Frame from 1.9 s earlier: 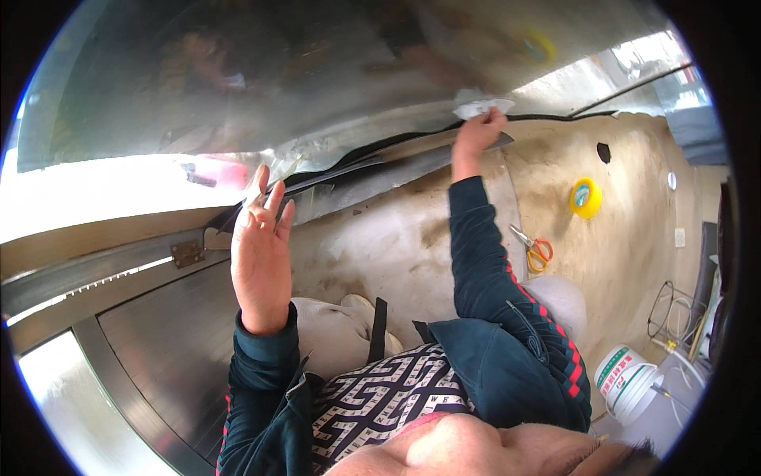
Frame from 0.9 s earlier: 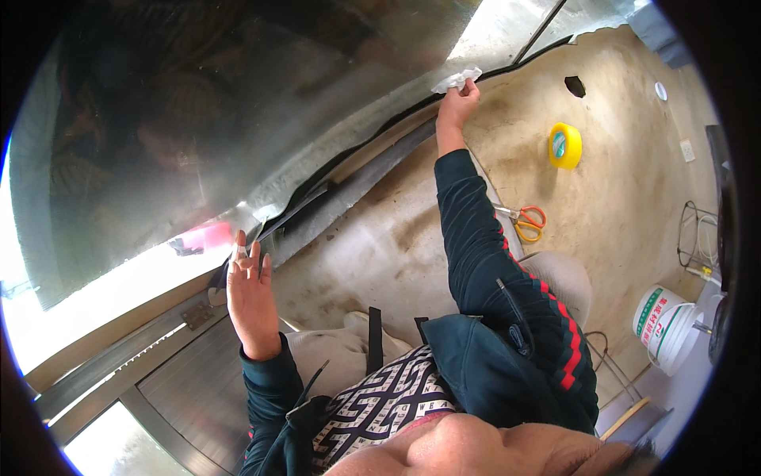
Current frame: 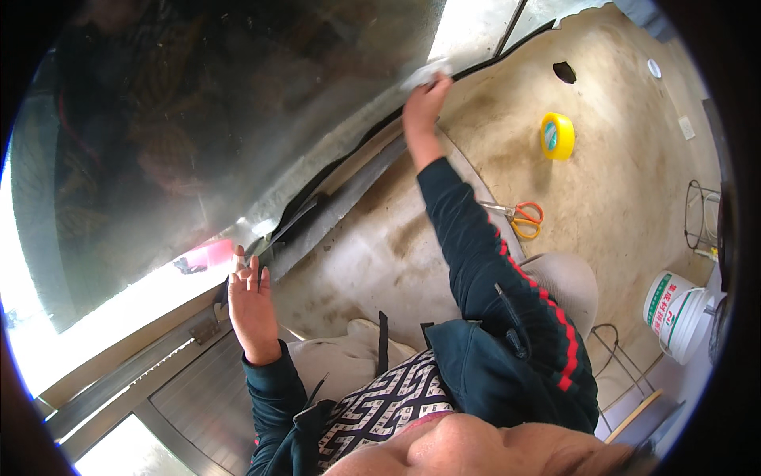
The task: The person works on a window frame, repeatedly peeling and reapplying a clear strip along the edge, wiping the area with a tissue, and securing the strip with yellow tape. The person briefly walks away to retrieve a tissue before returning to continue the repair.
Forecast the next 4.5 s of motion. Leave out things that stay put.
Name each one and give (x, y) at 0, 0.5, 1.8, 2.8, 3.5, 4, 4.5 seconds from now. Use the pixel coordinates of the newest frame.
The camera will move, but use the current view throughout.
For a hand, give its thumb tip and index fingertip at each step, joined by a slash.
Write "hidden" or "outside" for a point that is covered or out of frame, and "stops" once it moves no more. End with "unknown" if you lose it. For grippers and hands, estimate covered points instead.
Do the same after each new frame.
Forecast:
white tissue: (427, 74) (409, 99) (375, 119) (293, 182) (246, 245) (232, 264) (213, 272)
clear tape strip: (254, 250) (254, 251) (216, 291) (213, 338) (212, 358) (213, 367) (211, 373)
left hand: (232, 280)/(246, 274) (230, 281)/(245, 274) (207, 327)/(220, 317) (216, 367)/(225, 362) (228, 382)/(233, 382) (228, 389)/(233, 388) (227, 393)/(232, 392)
right hand: (424, 84)/(431, 74) (416, 99)/(420, 93) (374, 130)/(377, 121) (302, 186)/(295, 183) (265, 235)/(258, 236) (239, 258)/(233, 260) (218, 268)/(212, 271)

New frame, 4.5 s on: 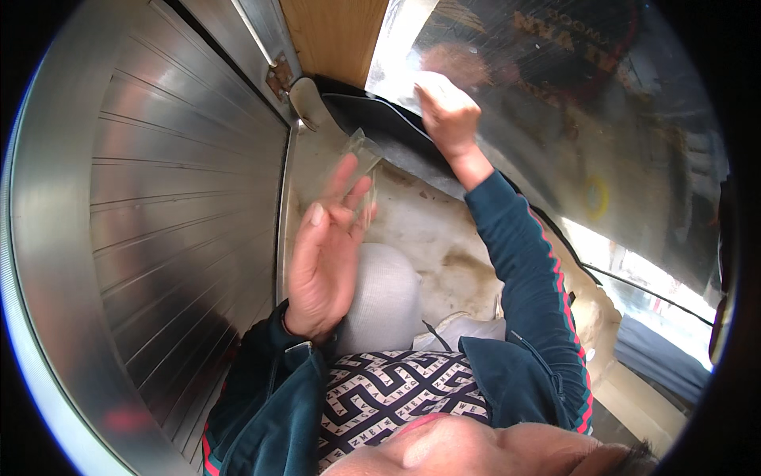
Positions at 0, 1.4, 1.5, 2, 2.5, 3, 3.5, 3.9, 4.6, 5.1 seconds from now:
white tissue: (413, 86) (406, 99) (458, 138) (374, 87) (409, 90) (429, 88) (319, 59) (396, 90) (487, 141) (427, 101)
clear tape strip: (359, 161) (383, 165) (379, 161) (375, 166) (378, 154) (376, 157) (353, 160) (383, 164) (409, 165) (398, 162)
left hand: (318, 212)/(346, 225) (332, 205)/(359, 221) (328, 203)/(355, 218) (323, 207)/(352, 222) (325, 201)/(353, 216) (321, 200)/(349, 218) (301, 212)/(332, 225) (320, 205)/(349, 223) (350, 194)/(376, 213) (341, 195)/(367, 211)
right hand: (422, 94)/(416, 85) (403, 118)/(400, 112) (466, 154)/(463, 144) (384, 107)/(378, 90) (415, 114)/(405, 94) (423, 115)/(412, 90) (330, 88)/(323, 70) (399, 113)/(391, 94) (483, 150)/(480, 135) (432, 127)/(430, 111)

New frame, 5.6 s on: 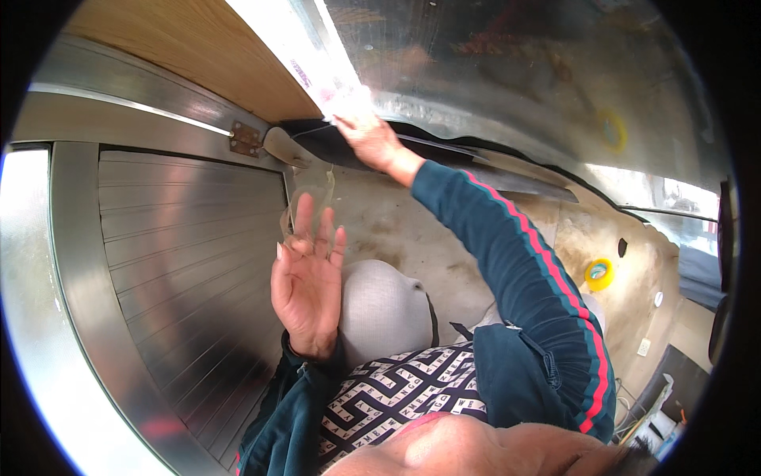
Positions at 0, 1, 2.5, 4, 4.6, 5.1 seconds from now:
white tissue: (341, 107) (395, 119) (369, 102) (559, 162) stops
clear tape strip: (314, 190) (326, 187) (320, 199) (516, 172) (528, 179) (535, 184)
left hand: (278, 246)/(302, 252) (286, 244)/(313, 248) (278, 254)/(306, 260) (481, 201)/(494, 212) (498, 195)/(511, 207) (508, 196)/(516, 208)
right hand: (348, 127)/(338, 112) (411, 141)/(399, 126) (389, 127)/(379, 117) (556, 163)/(563, 165) (582, 164)/(580, 167) (578, 163)/(576, 164)

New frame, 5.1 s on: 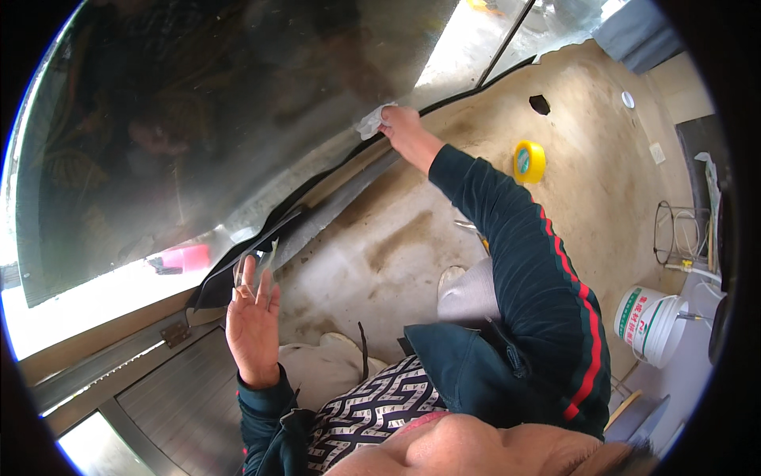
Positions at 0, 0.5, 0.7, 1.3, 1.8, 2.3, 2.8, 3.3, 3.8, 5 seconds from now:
white tissue: (373, 120) (403, 118) (442, 99) (305, 180) (263, 221) (253, 226) (436, 105) (337, 160) (215, 264) (538, 82)
clear tape strip: (262, 256) (252, 264) (216, 285) (208, 317) (179, 344) (179, 342) (194, 324) (190, 331) (178, 357) (227, 288)
left hand: (237, 298)/(247, 300) (222, 306)/(236, 303) (197, 335)/(212, 338) (199, 362)/(213, 364) (183, 392)/(197, 392) (183, 390)/(196, 389) (188, 373)/(203, 375) (187, 383)/(198, 380) (186, 409)/(199, 408) (212, 342)/(225, 335)
right hand: (393, 106)/(390, 110) (415, 118)/(418, 115) (449, 88)/(448, 88) (316, 179)/(321, 174) (265, 211)/(263, 208) (264, 226)/(268, 224) (429, 101)/(441, 97) (322, 173)/(330, 168) (210, 268)/(212, 263) (558, 108)/(553, 100)

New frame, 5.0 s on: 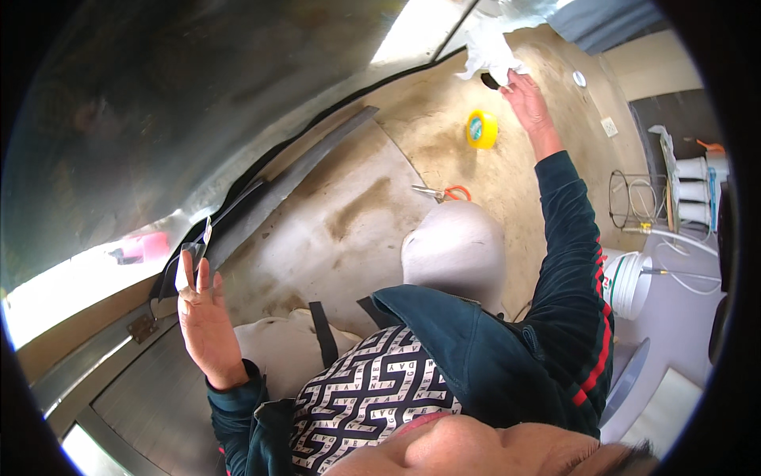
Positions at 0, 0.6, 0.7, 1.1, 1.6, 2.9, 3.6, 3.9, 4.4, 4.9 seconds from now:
white tissue: (490, 54) (527, 118) (532, 125) (552, 162) (532, 202) hidden hidden hidden hidden hidden
clear tape strip: (197, 245) (228, 217) (230, 212) (242, 205) (241, 203) (181, 241) (229, 223) (242, 221) (249, 203) (242, 201)
left hand: (183, 307)/(197, 298) (202, 257)/(218, 257) (201, 249)/(219, 248) (211, 235)/(221, 215) (213, 229)/(220, 209) (171, 252)/(186, 250) (250, 285)/(242, 289) (260, 264)/(260, 270) (273, 219)/(272, 225) (264, 219)/(263, 221)
right hand: (509, 75)/(504, 69) (539, 126)/(539, 127) (546, 133)/(545, 134) (546, 173)/(551, 172) (539, 208)/(537, 208) (258, 166)/(264, 172) (229, 199)/(235, 196) (236, 184)/(241, 178) (225, 184)/(226, 179) (217, 173)/(216, 171)

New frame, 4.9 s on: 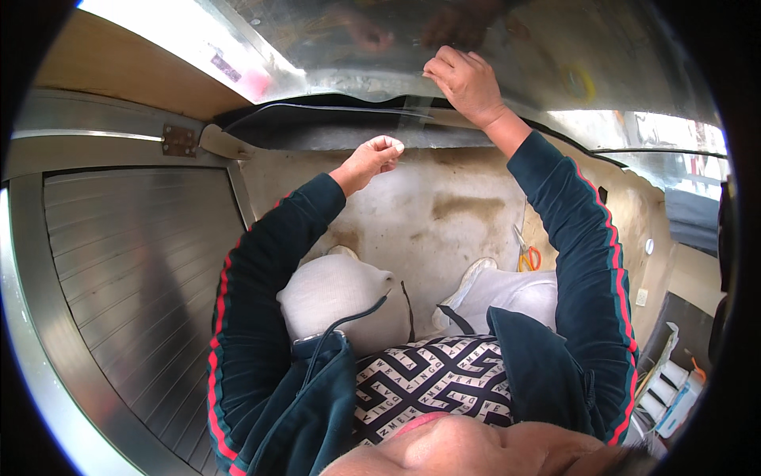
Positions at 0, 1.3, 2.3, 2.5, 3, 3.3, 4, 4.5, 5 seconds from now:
clear tape strip: (413, 117) (418, 115) (413, 113) (411, 117) (416, 119) (438, 111) (464, 100) (535, 116) (503, 128)
left hand: (401, 148)/(398, 148) (414, 133)/(410, 142) (411, 128)/(409, 138) (414, 126)/(412, 137) (404, 123)/(407, 128) (428, 111)/(434, 117) (449, 111)/(452, 103) (455, 132)/(443, 113) (482, 142)/(475, 136)
right hand: (431, 74)/(436, 73) (426, 79)/(433, 82) (433, 80)/(439, 81) (438, 97)/(439, 98) (443, 147)/(430, 132) (457, 129)/(448, 120) (483, 105)/(484, 109) (554, 122)/(559, 118) (541, 122)/(551, 119)

